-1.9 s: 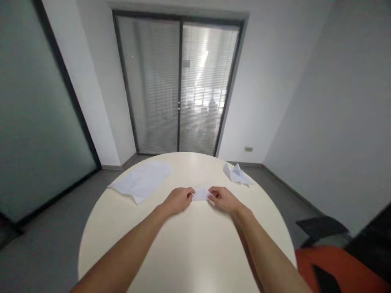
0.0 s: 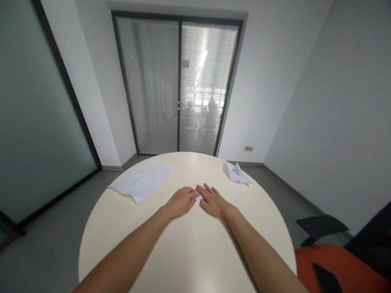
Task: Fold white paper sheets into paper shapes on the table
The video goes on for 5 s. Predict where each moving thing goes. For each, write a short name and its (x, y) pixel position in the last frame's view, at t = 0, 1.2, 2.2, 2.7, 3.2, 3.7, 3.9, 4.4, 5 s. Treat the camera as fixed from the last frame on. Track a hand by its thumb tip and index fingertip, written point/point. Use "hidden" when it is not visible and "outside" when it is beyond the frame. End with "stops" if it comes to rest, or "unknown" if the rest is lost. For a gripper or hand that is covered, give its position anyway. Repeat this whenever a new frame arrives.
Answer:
small folded white paper boat: (199, 196) (199, 192) (198, 190) (198, 185) (194, 180) (194, 189) (193, 191) (195, 196) (195, 197)
left hand: (196, 200)/(201, 196) (192, 196)/(195, 195) (186, 190)/(187, 191) (188, 188)/(189, 188) (192, 187)/(191, 186) (193, 187)/(194, 193) (188, 186)/(188, 189) (191, 196)/(193, 194) (193, 202)/(196, 191)
right hand: (201, 201)/(195, 189) (208, 195)/(204, 194) (210, 190)/(208, 191) (209, 184)/(208, 183) (197, 190)/(194, 186) (201, 192)/(196, 190) (201, 198)/(194, 195) (196, 202)/(192, 192) (195, 204)/(194, 189)

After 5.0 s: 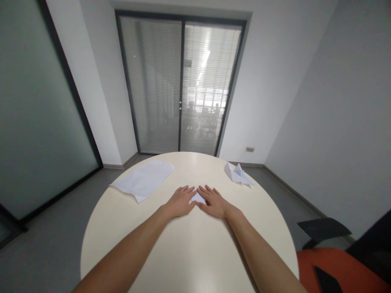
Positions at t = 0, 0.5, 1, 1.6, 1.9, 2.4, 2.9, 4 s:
small folded white paper boat: (197, 197) (197, 197) (197, 189) (199, 191) (199, 191) (199, 183) (198, 178) (200, 192)
left hand: (195, 202)/(198, 191) (195, 202)/(198, 192) (192, 189)/(194, 180) (196, 186)/(198, 187) (194, 183)/(196, 184) (184, 176)/(183, 177) (180, 171)/(178, 174) (191, 193)/(195, 186)
right hand: (197, 204)/(196, 189) (198, 205)/(195, 189) (201, 195)/(197, 178) (202, 187)/(200, 186) (205, 185)/(204, 184) (215, 178)/(215, 177) (217, 177)/(218, 176) (213, 190)/(208, 187)

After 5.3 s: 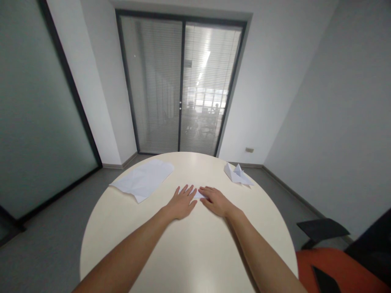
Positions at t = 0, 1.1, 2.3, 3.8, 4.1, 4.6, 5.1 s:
small folded white paper boat: (199, 195) (202, 190) (224, 173) stops
creased white paper sheet: (143, 179) (143, 179) (143, 179) (190, 191) (196, 196) (203, 210) (202, 210)
left hand: (196, 201)/(197, 190) (189, 191)/(195, 184) (190, 195)/(193, 186) (193, 192)/(193, 187) (192, 197)/(184, 185) (192, 196)/(188, 186) (195, 197)/(186, 186)
right hand: (202, 199)/(198, 190) (210, 191)/(207, 186) (215, 184)/(220, 180) (199, 198)/(197, 187) (199, 193)/(201, 192) (194, 195)/(191, 188) (205, 193)/(212, 185)

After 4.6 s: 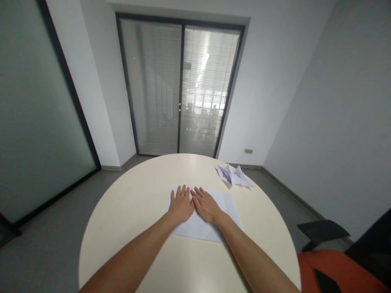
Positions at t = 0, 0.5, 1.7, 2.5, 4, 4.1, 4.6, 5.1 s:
creased white paper sheet: (203, 213) (202, 213) (195, 203) (191, 201) (201, 183) (206, 175) (189, 177) (194, 196)
left hand: (192, 199)/(188, 188) (195, 200)/(186, 188) (198, 201)/(192, 189) (183, 193)/(172, 185) (184, 187)/(184, 182) (183, 185)/(183, 180) (160, 170)/(163, 169) (189, 206)/(191, 194)
right hand: (194, 198)/(191, 191) (205, 195)/(212, 187) (205, 195)/(212, 187) (205, 194)/(207, 192) (228, 182)/(227, 181) (230, 179)/(230, 177) (208, 191)/(205, 189) (207, 190)/(203, 193)

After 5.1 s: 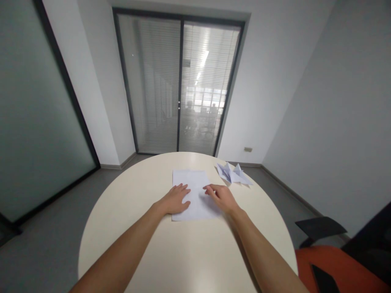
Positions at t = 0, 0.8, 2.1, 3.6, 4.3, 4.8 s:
creased white paper sheet: (194, 194) (202, 213) (189, 200) (197, 189) (193, 184) (194, 182)
left hand: (188, 203)/(190, 192) (199, 214)/(200, 197) (186, 192)/(184, 184) (194, 208)/(196, 195) (191, 201)/(192, 193) (190, 198)/(191, 197)
right hand: (207, 187)/(203, 191) (206, 195)/(207, 185) (197, 206)/(194, 194) (201, 200)/(203, 187) (202, 204)/(201, 193) (204, 201)/(203, 195)

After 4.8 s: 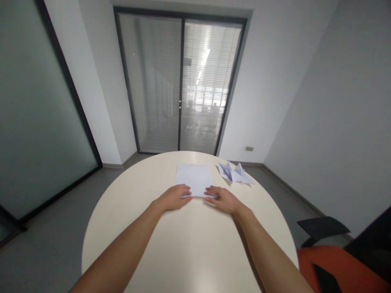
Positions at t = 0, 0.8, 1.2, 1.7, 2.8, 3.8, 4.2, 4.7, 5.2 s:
creased white paper sheet: (195, 181) (195, 182) (197, 183) (197, 183) (198, 180) (197, 184) (197, 186) (197, 186) (196, 190)
left hand: (191, 197)/(192, 195) (183, 188)/(182, 191) (182, 188)/(181, 185) (182, 188)/(181, 185) (182, 184)/(181, 177) (181, 188)/(176, 172) (183, 184)/(174, 172) (193, 192)/(194, 181) (193, 196)/(192, 187)
right hand: (206, 200)/(205, 194) (211, 192)/(216, 197) (213, 189)/(213, 191) (214, 187)/(219, 191) (214, 187)/(214, 184) (213, 188)/(216, 178) (214, 185)/(216, 177) (212, 187)/(215, 178) (210, 189)/(211, 182)

